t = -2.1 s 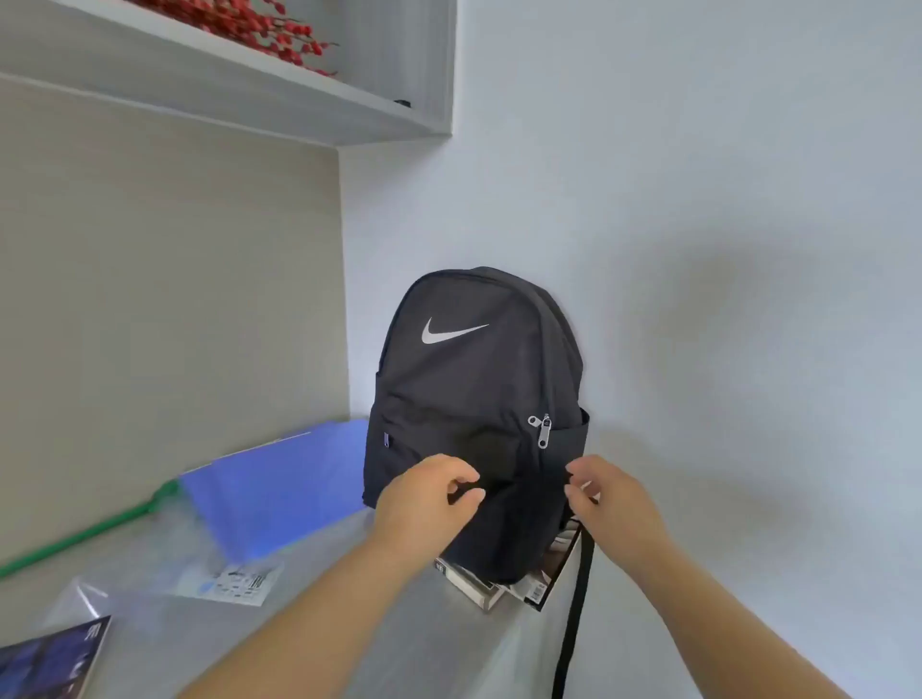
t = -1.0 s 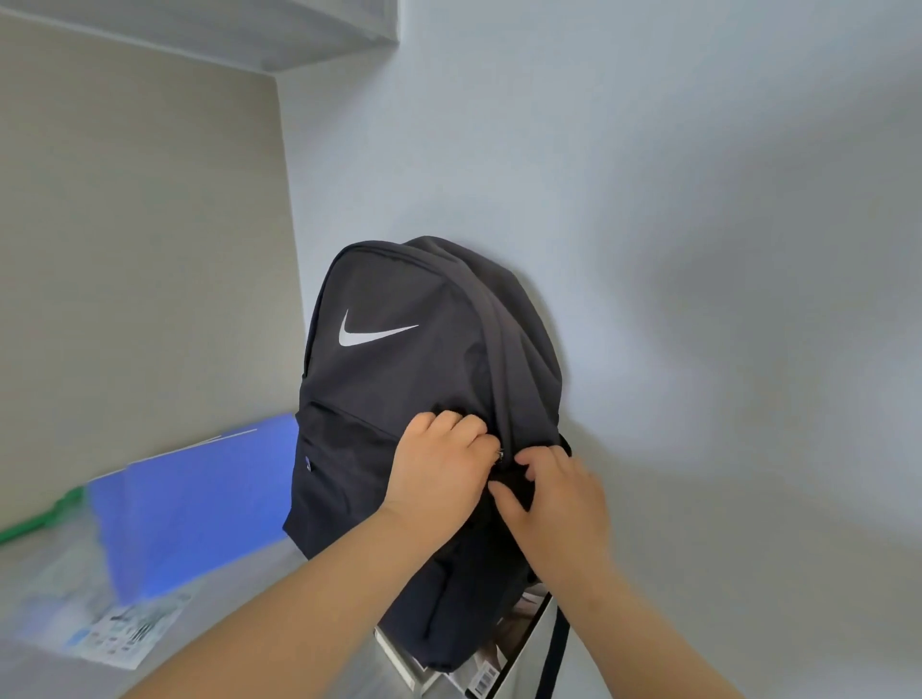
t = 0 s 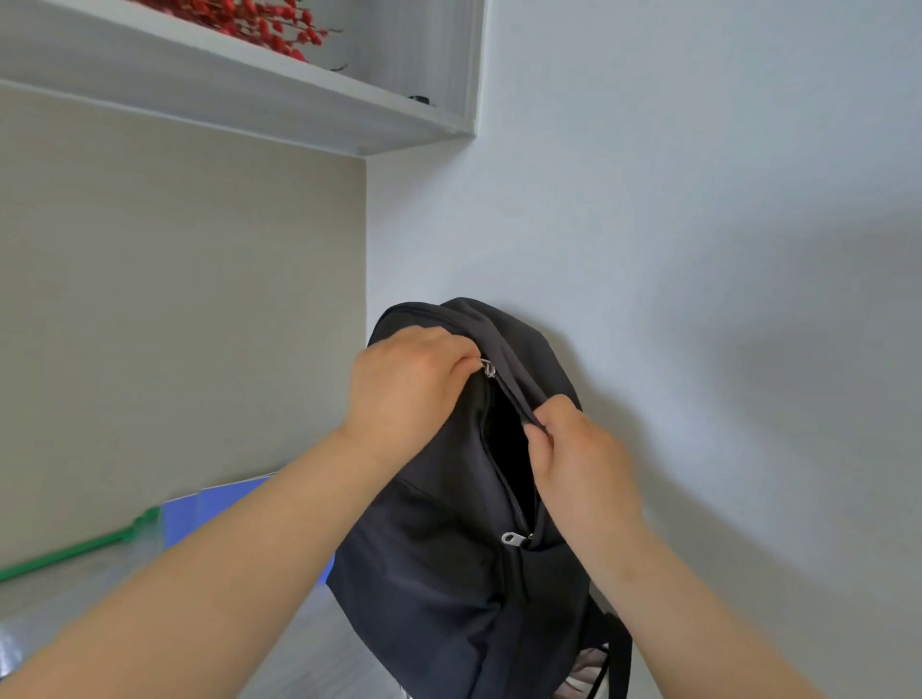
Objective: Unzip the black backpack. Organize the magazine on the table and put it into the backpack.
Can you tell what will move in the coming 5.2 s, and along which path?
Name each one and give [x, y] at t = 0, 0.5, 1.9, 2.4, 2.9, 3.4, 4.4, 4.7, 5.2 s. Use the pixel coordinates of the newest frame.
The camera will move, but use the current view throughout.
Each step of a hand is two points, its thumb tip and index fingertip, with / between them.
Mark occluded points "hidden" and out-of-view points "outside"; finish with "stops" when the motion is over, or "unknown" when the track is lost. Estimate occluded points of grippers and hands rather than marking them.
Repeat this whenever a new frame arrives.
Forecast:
black Nike backpack: [461, 504] [468, 509] [502, 494] [490, 505] [500, 488] [515, 499] [376, 549] stops
left hand: [468, 354]/[464, 367] [486, 303]/[493, 306] [309, 445]/[308, 454] [332, 424]/[337, 423] [387, 485]/[392, 477] [425, 489]/[425, 485] outside outside outside
right hand: [525, 411]/[533, 421] [498, 346]/[505, 333] [498, 289]/[502, 293] [496, 295]/[499, 292] [537, 272]/[537, 272] [536, 262]/[525, 258] [169, 581]/[147, 584] outside outside

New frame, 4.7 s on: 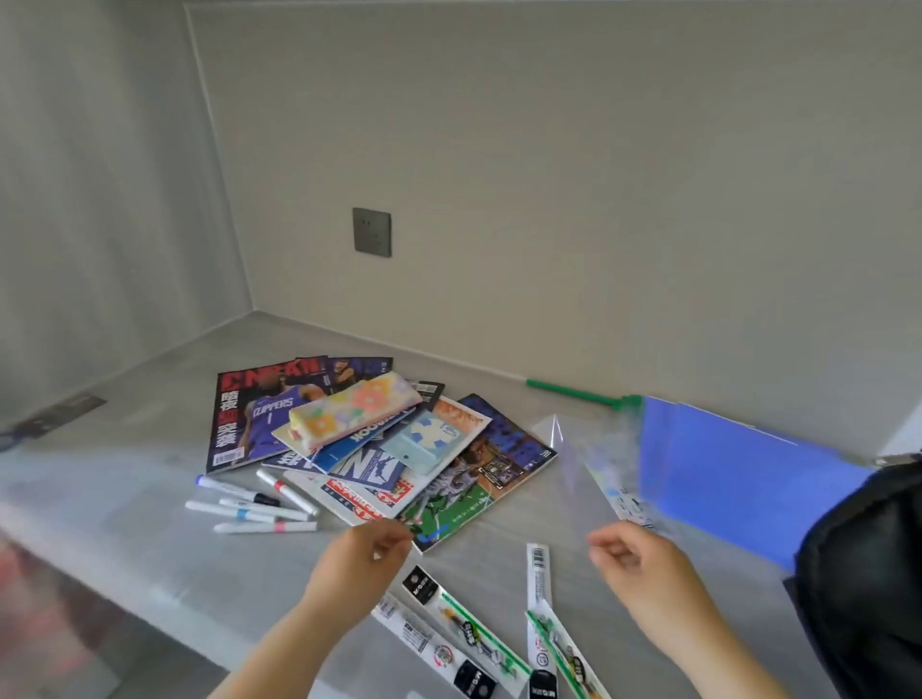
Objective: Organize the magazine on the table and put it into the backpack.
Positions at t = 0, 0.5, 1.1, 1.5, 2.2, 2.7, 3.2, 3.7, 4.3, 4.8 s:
stack of NBA magazines: [375, 447] [375, 447] [337, 431] [337, 419] [325, 400] [325, 400] [325, 400] [314, 394] [301, 387] [328, 406]
floral pencil case: [353, 411] [353, 411] [368, 398] [372, 408] [341, 405] [255, 409] [136, 411] [207, 389] stops
blue and cream notebook: [350, 442] [350, 442] [350, 442] [350, 442] [344, 430] [269, 420] [162, 417] [202, 389] stops
small light-blue notepad packet: [424, 441] [424, 441] [424, 441] [424, 441] [420, 436] [373, 428] [227, 431] [224, 419] [227, 414] [202, 420]
left hand: [406, 538]/[420, 535] [317, 441]/[313, 417] [354, 408]/[336, 393] [347, 420]/[335, 395] [361, 448]/[359, 400] [275, 437]/[279, 405] [177, 423]/[168, 404] [270, 437]/[254, 405] [272, 441]/[262, 407] [256, 426]/[248, 405]
right hand: [586, 555]/[581, 555] [422, 487]/[429, 477] [467, 477]/[493, 490] [471, 474]/[467, 479] [414, 442]/[447, 434] [365, 438]/[393, 416] [223, 447]/[252, 418] [347, 403]/[365, 402] [305, 427]/[316, 416] [368, 446]/[376, 440]

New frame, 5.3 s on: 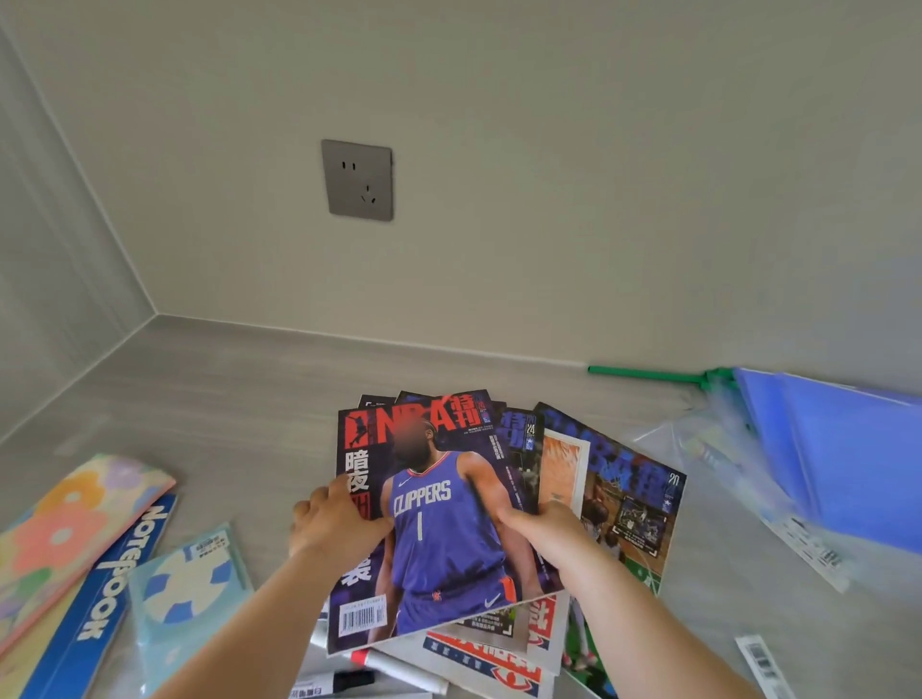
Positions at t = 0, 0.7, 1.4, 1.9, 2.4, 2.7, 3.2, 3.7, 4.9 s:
stack of NBA magazines: [461, 519] [552, 533] [578, 534] [569, 499] [541, 420] [565, 414] [592, 398] [609, 430] [629, 443]
left hand: [389, 513]/[343, 475] [471, 497]/[433, 459] [518, 496]/[493, 496] [490, 467]/[491, 461] [464, 414]/[468, 391] [487, 419]/[476, 373] [514, 397]/[504, 356] [524, 418]/[528, 393] [547, 416]/[540, 391]
right hand: [495, 509]/[503, 514] [649, 545]/[656, 554] [631, 533]/[638, 544] [611, 529]/[627, 493] [620, 475]/[632, 443] [637, 482]/[643, 451] [648, 470]/[656, 443] [661, 501]/[668, 472] [677, 434]/[699, 411]

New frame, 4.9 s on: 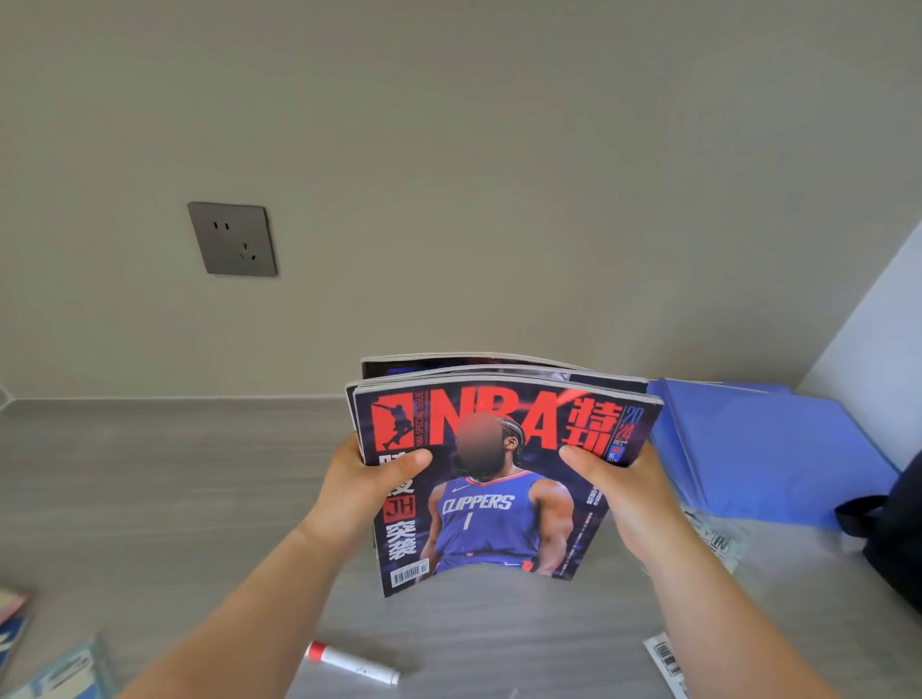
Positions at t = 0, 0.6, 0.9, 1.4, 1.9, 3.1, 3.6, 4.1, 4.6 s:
black Nike backpack: [893, 536] [893, 536] [893, 536] [893, 536] [893, 536] outside outside outside outside
stack of NBA magazines: [493, 476] [490, 468] [485, 477] [510, 498] outside hidden outside outside outside
left hand: [433, 457]/[421, 433] [424, 474]/[421, 449] [424, 482]/[420, 459] [424, 498]/[407, 468] [761, 360]/[803, 316] outside outside outside outside
right hand: [555, 455]/[566, 431] [517, 419]/[549, 271] [475, 437]/[433, 328] [502, 445]/[513, 423] outside unknown

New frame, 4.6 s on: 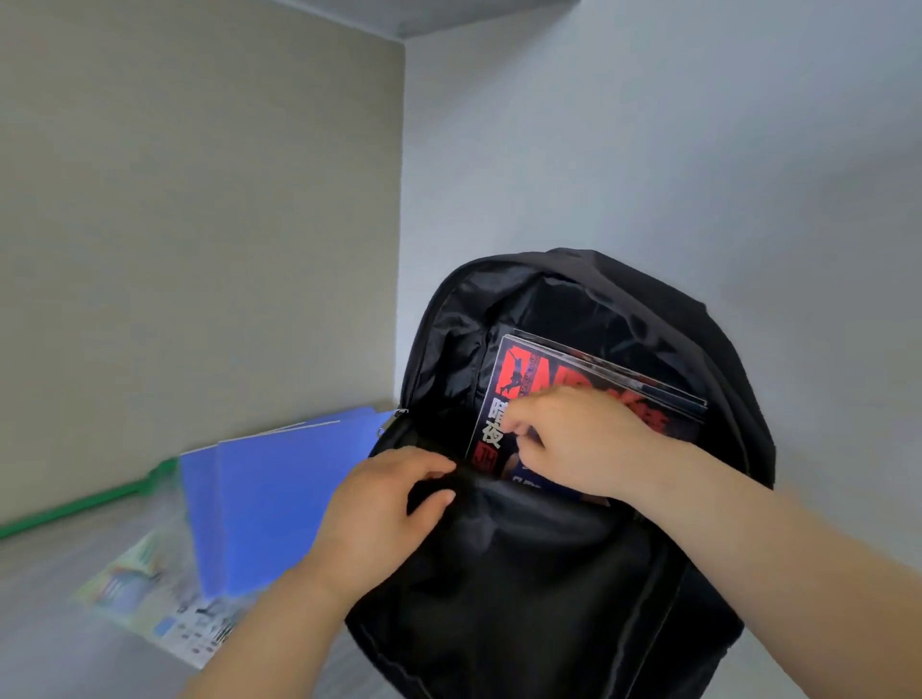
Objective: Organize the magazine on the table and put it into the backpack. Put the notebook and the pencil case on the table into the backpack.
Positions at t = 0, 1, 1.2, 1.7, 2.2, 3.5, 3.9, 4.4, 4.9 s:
black Nike backpack: [562, 490] hidden hidden hidden hidden hidden hidden [565, 449] [565, 449]
blue and cream notebook: hidden hidden hidden hidden hidden hidden hidden outside [581, 523]

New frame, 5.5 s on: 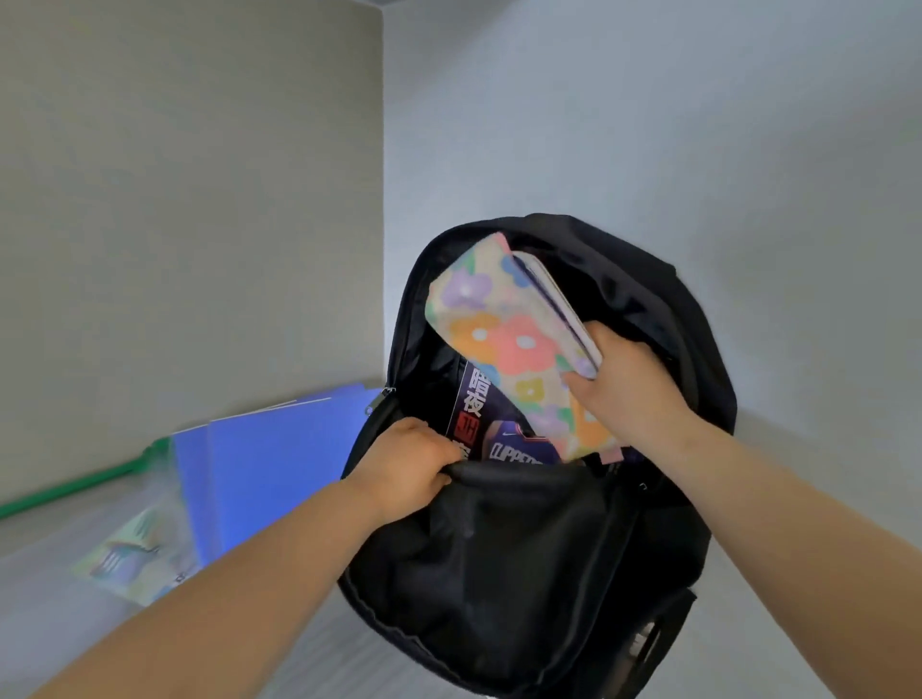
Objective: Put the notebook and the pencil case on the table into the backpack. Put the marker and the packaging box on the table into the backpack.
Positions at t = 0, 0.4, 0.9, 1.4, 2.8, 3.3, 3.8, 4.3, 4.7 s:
black Nike backpack: [545, 461] [526, 455] [514, 442] outside stops
floral pencil case: [516, 350] [470, 450] hidden hidden hidden hidden hidden hidden hidden
blue and cream notebook: [555, 314] [480, 421] [475, 460] [448, 475] hidden hidden hidden hidden hidden
left hand: [449, 468]/[451, 467] [405, 490]/[412, 500] [422, 490]/[438, 487] [304, 525]/[317, 513] unknown
right hand: [561, 363]/[563, 333] [514, 447]/[507, 431] [493, 479]/[496, 464] [449, 448]/[424, 455] outside outside outside outside outside

